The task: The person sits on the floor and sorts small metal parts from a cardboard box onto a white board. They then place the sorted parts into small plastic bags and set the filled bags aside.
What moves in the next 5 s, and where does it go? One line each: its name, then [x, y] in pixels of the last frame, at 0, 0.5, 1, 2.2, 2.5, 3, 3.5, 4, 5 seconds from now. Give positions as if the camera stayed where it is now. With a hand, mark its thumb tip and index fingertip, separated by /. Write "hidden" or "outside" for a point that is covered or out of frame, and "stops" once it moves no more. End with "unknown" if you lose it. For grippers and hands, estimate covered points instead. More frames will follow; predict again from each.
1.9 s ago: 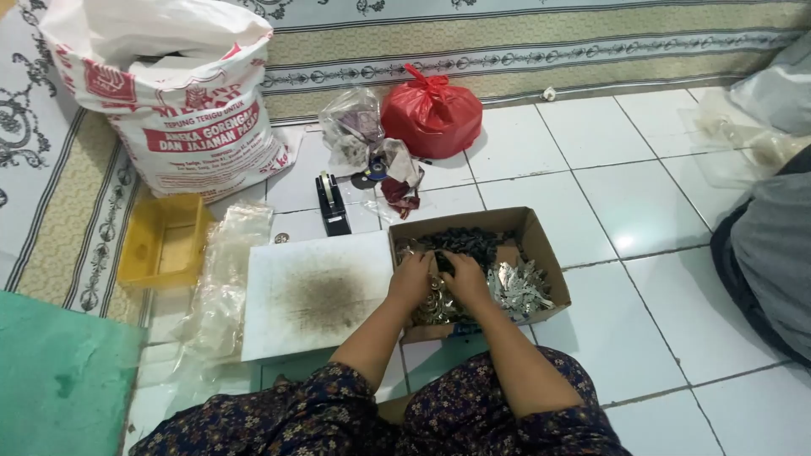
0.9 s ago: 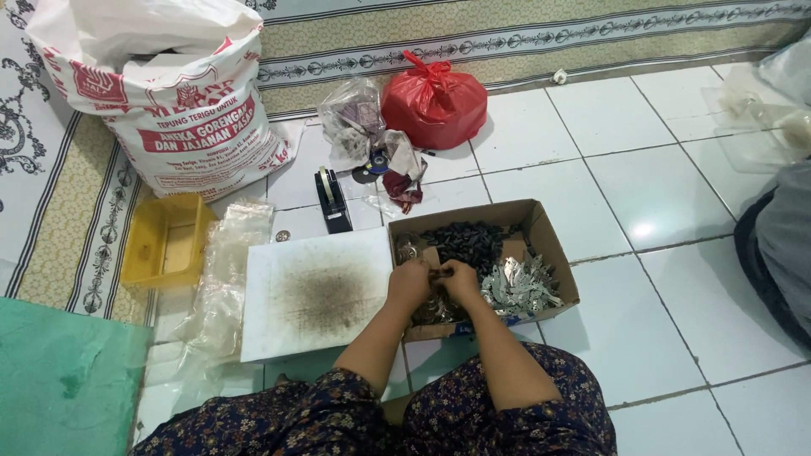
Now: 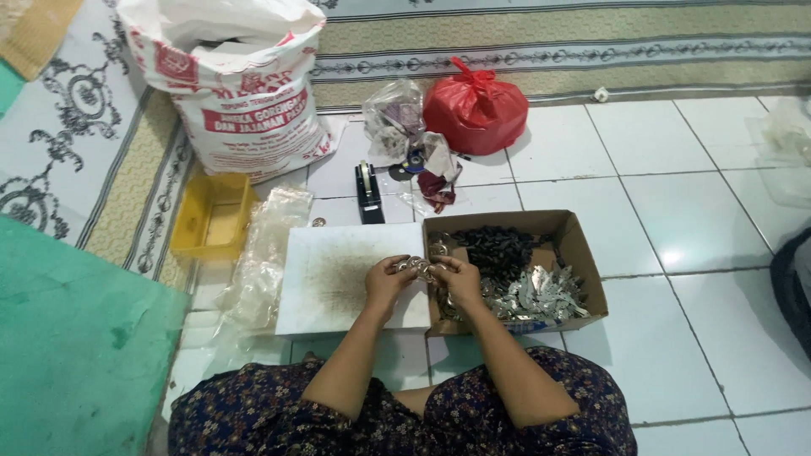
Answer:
bunch of round metal parts: [417, 266] [374, 281] [357, 287] [357, 287] [357, 287] [357, 287] [357, 287] hidden hidden
bunch of round metal parts: hidden hidden hidden hidden [464, 272] [460, 257] [405, 269] [358, 281] [359, 283]
left hand: [418, 270]/[407, 258] [355, 279]/[352, 272] [396, 264]/[396, 256] [448, 273]/[454, 266] [449, 268]/[456, 259] [463, 260]/[460, 249] [406, 269]/[400, 257] [347, 281]/[343, 273] [448, 289]/[450, 289]
right hand: [428, 269]/[435, 258] [372, 280]/[370, 268] [440, 260]/[437, 246] [465, 283]/[467, 274] [466, 274]/[468, 266] [465, 260]/[468, 252] [410, 269]/[416, 262] [362, 279]/[366, 270] [461, 296]/[462, 289]

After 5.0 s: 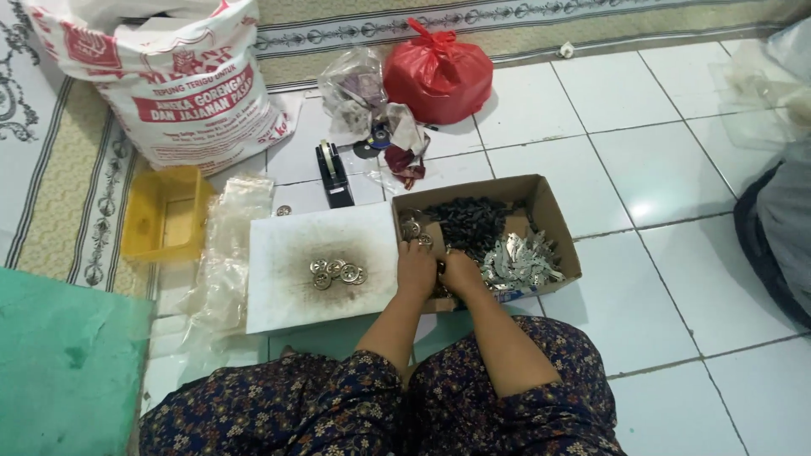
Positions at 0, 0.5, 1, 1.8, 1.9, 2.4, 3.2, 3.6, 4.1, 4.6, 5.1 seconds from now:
bunch of round metal parts: hidden [433, 262] [427, 254] [426, 247] [426, 245] [429, 241] [336, 260] [338, 259] hidden hidden hidden
left hand: [425, 266]/[426, 265] [421, 256]/[424, 252] [422, 251]/[419, 240] [414, 246]/[407, 240] [414, 246]/[406, 240] [421, 244]/[412, 242] [322, 258]/[319, 256] [326, 256]/[317, 241] [438, 267]/[435, 268] [432, 262]/[432, 261] [435, 248]/[427, 240]
right hand: [438, 271]/[439, 264] [437, 268]/[436, 258] [439, 283]/[440, 275] [434, 250]/[437, 240] [434, 248]/[436, 237] [441, 235]/[447, 227] [345, 256]/[346, 240] [370, 249]/[367, 236] [458, 263]/[453, 258] [449, 266]/[446, 256] [447, 245]/[449, 242]

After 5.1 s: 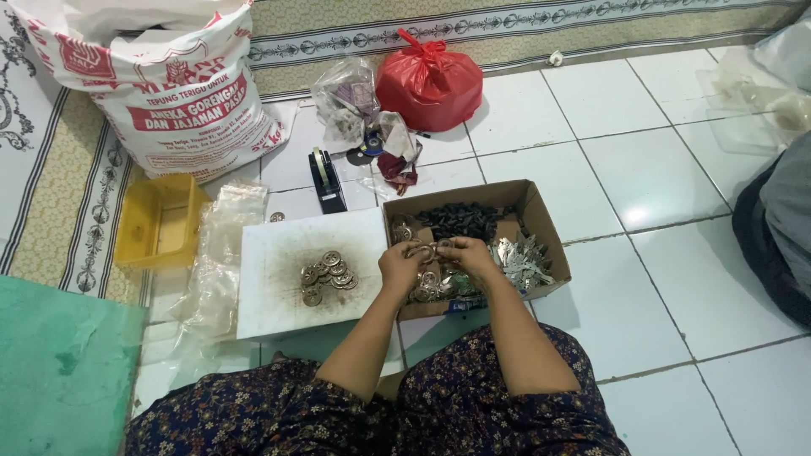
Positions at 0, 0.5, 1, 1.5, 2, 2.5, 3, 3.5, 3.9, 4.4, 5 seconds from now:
bunch of round metal parts: [428, 251] [385, 251] [319, 267] hidden hidden hidden hidden hidden hidden hidden hidden
bunch of round metal parts: hidden hidden hidden hidden hidden [434, 269] [426, 254] [427, 250] [424, 253] [424, 251] [413, 253]
left hand: [424, 252]/[417, 244] [384, 257]/[374, 248] [306, 268]/[290, 259] [377, 256]/[372, 240] [421, 285]/[421, 280] [424, 277]/[427, 264] [422, 265]/[416, 252] [421, 255]/[417, 251] [424, 254]/[412, 255] [415, 251]/[411, 249] [405, 255]/[394, 255]
right hand: [436, 250]/[438, 247] [391, 256]/[400, 244] [327, 271]/[326, 254] [415, 241]/[409, 231] [441, 278]/[434, 272] [438, 277]/[433, 268] [432, 254]/[433, 246] [431, 257]/[432, 243] [427, 262]/[431, 249] [432, 252]/[434, 248] [422, 251]/[423, 242]

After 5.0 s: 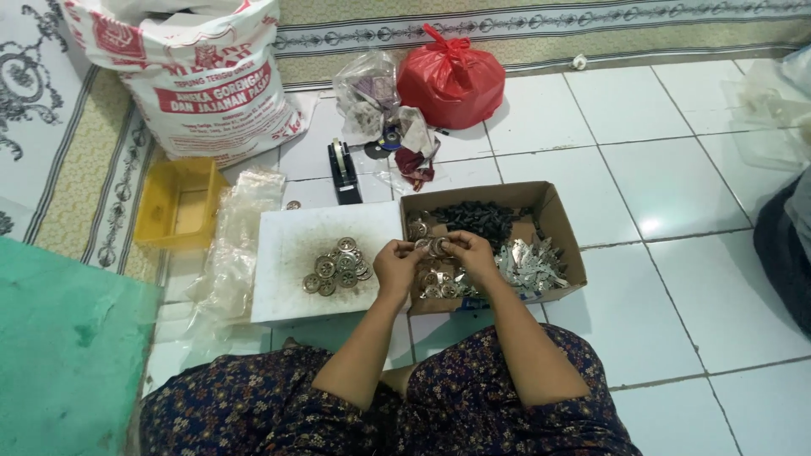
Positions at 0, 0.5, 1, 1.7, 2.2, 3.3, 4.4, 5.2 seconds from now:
bunch of round metal parts: [430, 247] [339, 247] [336, 243] hidden hidden hidden hidden hidden
bunch of round metal parts: hidden hidden hidden hidden hidden [442, 247] [355, 246] [330, 246]
left hand: [422, 248]/[411, 247] [328, 252]/[320, 249] [304, 239]/[297, 235] [425, 267]/[429, 264] [431, 261]/[430, 263] [440, 255]/[432, 242] [354, 256]/[344, 245] [381, 248]/[381, 233]
right hand: [439, 245]/[440, 236] [349, 247]/[351, 242] [357, 237]/[355, 226] [445, 268]/[441, 258] [444, 268]/[443, 261] [441, 251]/[445, 242] [367, 244]/[369, 240] [412, 229]/[411, 218]

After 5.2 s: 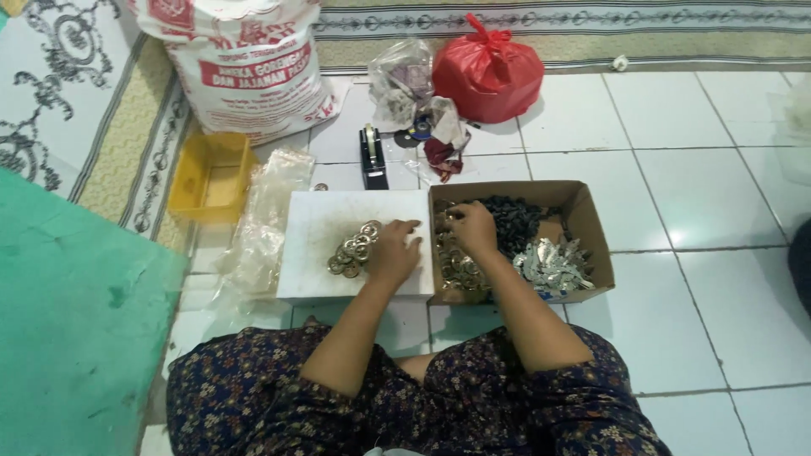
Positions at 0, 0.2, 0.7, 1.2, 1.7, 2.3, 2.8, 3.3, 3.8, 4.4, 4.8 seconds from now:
bunch of round metal parts: hidden hidden hidden hidden [481, 238] [455, 229] [344, 235] [349, 235] hidden hidden hidden
left hand: [417, 240]/[419, 226] [457, 248]/[458, 238] [461, 261]/[460, 258] [461, 263]/[460, 258] [482, 234]/[474, 229] [454, 234]/[443, 229] [342, 237]/[329, 226] [334, 230]/[331, 228] [388, 224]/[384, 220] [460, 273]/[460, 272] [459, 275]/[460, 276]
right hand: [449, 223]/[448, 213] [475, 239]/[471, 230] [470, 262]/[472, 246] [476, 268]/[472, 261] [486, 238]/[488, 233] [456, 235]/[462, 218] [349, 248]/[352, 233] [357, 236]/[359, 222] [460, 230]/[462, 219] [476, 281]/[472, 276] [476, 283]/[472, 279]

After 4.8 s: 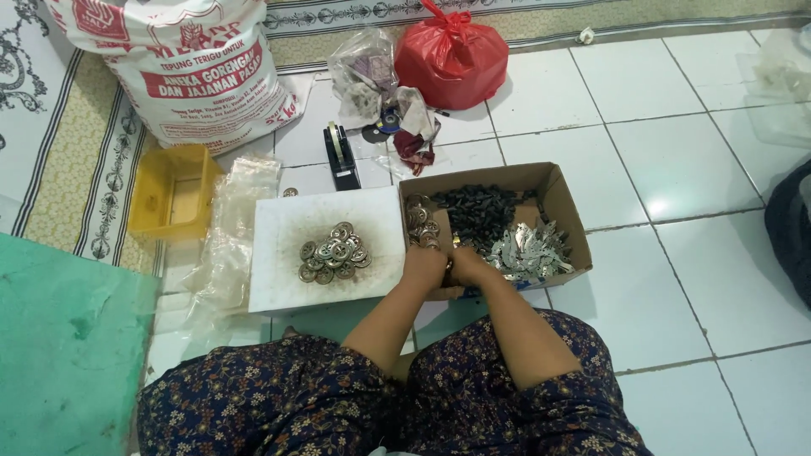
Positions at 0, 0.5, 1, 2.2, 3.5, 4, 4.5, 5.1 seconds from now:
bunch of round metal parts: hidden hidden [441, 245] [353, 236] hidden hidden hidden hidden
bunch of round metal parts: hidden hidden hidden hidden hidden [438, 242] [442, 229] [446, 226]
left hand: [434, 268]/[434, 269] [432, 271]/[432, 275] [438, 247]/[435, 237] [351, 237]/[344, 227] [425, 247]/[427, 246] [427, 246]/[432, 238] [445, 233]/[433, 236] [438, 232]/[429, 230]
right hand: [451, 275]/[447, 271] [452, 277]/[450, 269] [448, 245]/[450, 240] [356, 235]/[361, 228] [443, 249]/[439, 243] [438, 251]/[439, 242] [446, 232]/[449, 224] [454, 223]/[455, 221]

